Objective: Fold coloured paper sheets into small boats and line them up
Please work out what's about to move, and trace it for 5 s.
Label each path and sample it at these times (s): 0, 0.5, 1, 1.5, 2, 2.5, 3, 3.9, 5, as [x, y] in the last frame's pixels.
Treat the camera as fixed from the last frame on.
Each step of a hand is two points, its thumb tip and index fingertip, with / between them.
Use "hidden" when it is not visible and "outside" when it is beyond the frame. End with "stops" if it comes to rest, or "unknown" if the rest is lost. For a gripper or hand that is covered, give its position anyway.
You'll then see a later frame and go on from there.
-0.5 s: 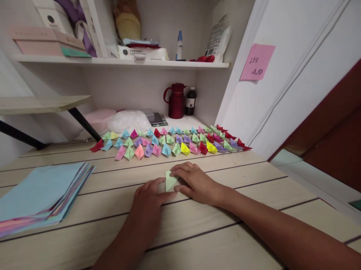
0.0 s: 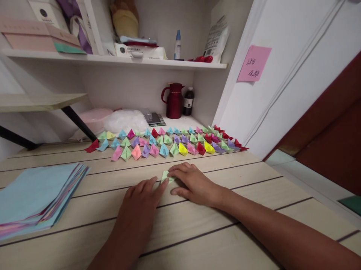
light green folded paper: [167, 178] [164, 178] [162, 175] [166, 171] [176, 169] [170, 175] [165, 173] [174, 176] [175, 177]
left hand: [146, 205]/[168, 183] [139, 197]/[158, 188] [139, 195]/[160, 182] [145, 174]/[147, 163] [157, 159]/[164, 163] [169, 171]/[168, 174] [161, 169]/[168, 171] [167, 173]/[175, 171] [183, 189]/[178, 168]
right hand: [172, 194]/[167, 177] [175, 185]/[166, 176] [172, 186]/[165, 175] [166, 167]/[170, 174] [176, 162]/[177, 169] [168, 169]/[173, 176] [179, 162]/[170, 171] [175, 179]/[170, 169] [175, 177]/[176, 172]

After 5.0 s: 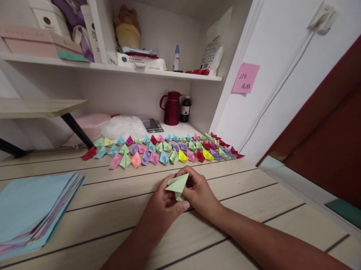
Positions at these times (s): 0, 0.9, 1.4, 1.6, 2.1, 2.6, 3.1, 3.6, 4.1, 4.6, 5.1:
light green folded paper: [178, 186] [175, 204] [172, 203] [173, 202] [172, 200] [168, 197] [162, 191] [169, 200] [172, 194] [168, 189] [165, 191]
left hand: [189, 200]/[180, 176] [173, 185]/[174, 187] [167, 183]/[175, 182] [169, 183]/[176, 181] [170, 187]/[169, 177] [166, 182]/[166, 172] [159, 179]/[156, 170] [171, 183]/[167, 175] [169, 182]/[168, 179] [166, 180]/[168, 182] [162, 177]/[166, 184]
right hand: [178, 186]/[179, 181] [177, 197]/[167, 194] [178, 196]/[167, 197] [180, 195]/[174, 193] [172, 194]/[168, 182] [179, 193]/[167, 198] [178, 176]/[172, 184] [168, 195]/[179, 202] [171, 188]/[183, 196] [171, 197]/[177, 205] [180, 180]/[177, 173]

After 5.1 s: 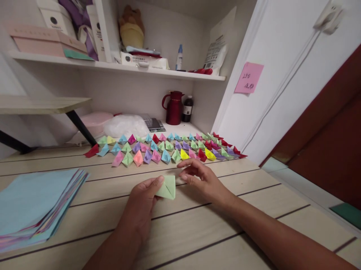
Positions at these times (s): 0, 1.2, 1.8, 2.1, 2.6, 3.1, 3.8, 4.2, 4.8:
light green folded paper: [168, 187] [172, 204] [173, 203] [173, 202] [173, 200] [172, 203] [173, 208] [174, 207] [174, 204]
left hand: [165, 174]/[169, 182] [168, 191]/[168, 197] [164, 198]/[170, 199] [167, 204]/[169, 204] [164, 199]/[167, 205] [162, 199]/[165, 204] [162, 208]/[170, 198] [164, 200]/[167, 204] [164, 202]/[162, 206]
right hand: [183, 178]/[180, 170] [178, 197]/[173, 199] [178, 199]/[175, 199] [179, 200]/[175, 199] [175, 193]/[175, 197] [174, 197]/[175, 195] [178, 205]/[173, 208] [177, 201]/[176, 202] [176, 196]/[176, 190]

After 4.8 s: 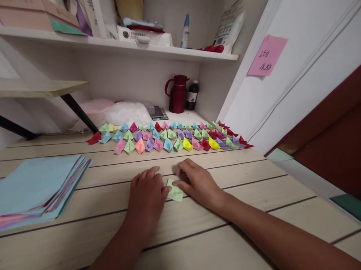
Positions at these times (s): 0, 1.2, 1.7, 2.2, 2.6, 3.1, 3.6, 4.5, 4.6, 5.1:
light green folded paper: [174, 191] [176, 196] [173, 175] [172, 170] [176, 166] [180, 175] [173, 167] [168, 180] stops
left hand: [164, 188]/[163, 192] [167, 192]/[169, 182] [173, 181]/[173, 176] [172, 176]/[168, 167] [171, 173]/[151, 151] [168, 179]/[176, 173] [159, 171]/[167, 168] [161, 184]/[167, 182] [160, 183]/[165, 182] [159, 176]/[159, 182]
right hand: [177, 183]/[177, 178] [175, 191]/[175, 186] [174, 172]/[172, 165] [175, 176]/[182, 175] [179, 171]/[182, 168] [177, 178]/[182, 173] [179, 176]/[178, 157] [175, 183]/[172, 182] [175, 181]/[172, 180] [170, 173]/[172, 175]

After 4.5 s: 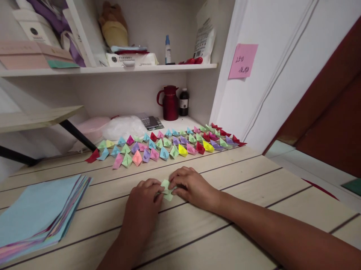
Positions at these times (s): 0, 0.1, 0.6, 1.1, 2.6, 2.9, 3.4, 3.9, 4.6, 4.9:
light green folded paper: [166, 190] [167, 190] [167, 189] [167, 191] [169, 183] [174, 169] [167, 175] [166, 181] stops
left hand: [159, 194]/[166, 192] [159, 193]/[164, 192] [158, 187]/[158, 192] [157, 189]/[154, 185] [163, 184]/[163, 181] [173, 186]/[176, 187] [168, 180]/[170, 173] [168, 180]/[171, 184] stops
right hand: [173, 192]/[170, 190] [172, 189]/[170, 189] [167, 182]/[170, 184] [166, 184]/[161, 177] [171, 179]/[176, 182] [178, 169]/[180, 172] [177, 176]/[172, 180] [177, 181]/[170, 184] [175, 179]/[170, 179] [176, 185]/[169, 183]

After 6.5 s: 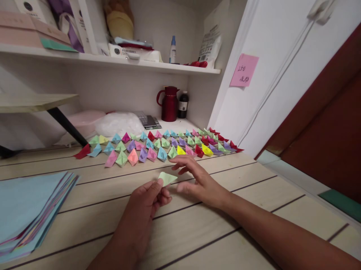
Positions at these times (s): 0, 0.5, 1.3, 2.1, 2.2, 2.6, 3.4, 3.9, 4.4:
light green folded paper: [167, 178] [173, 183] [166, 184] [167, 174] [166, 174] [167, 174] [171, 179] [173, 180] [175, 186]
left hand: [164, 178]/[170, 193] [168, 181]/[171, 191] [167, 185]/[164, 198] [170, 179]/[170, 184] [168, 179]/[170, 184] [166, 178]/[166, 180] [167, 180]/[169, 188] [170, 181]/[171, 187] [174, 182]/[176, 179]
right hand: [176, 187]/[171, 164] [177, 181]/[173, 182] [169, 189]/[173, 195] [172, 177]/[171, 188] [172, 178]/[171, 188] [171, 183]/[171, 192] [180, 183]/[172, 177] [176, 180]/[171, 178] [179, 188]/[171, 179]

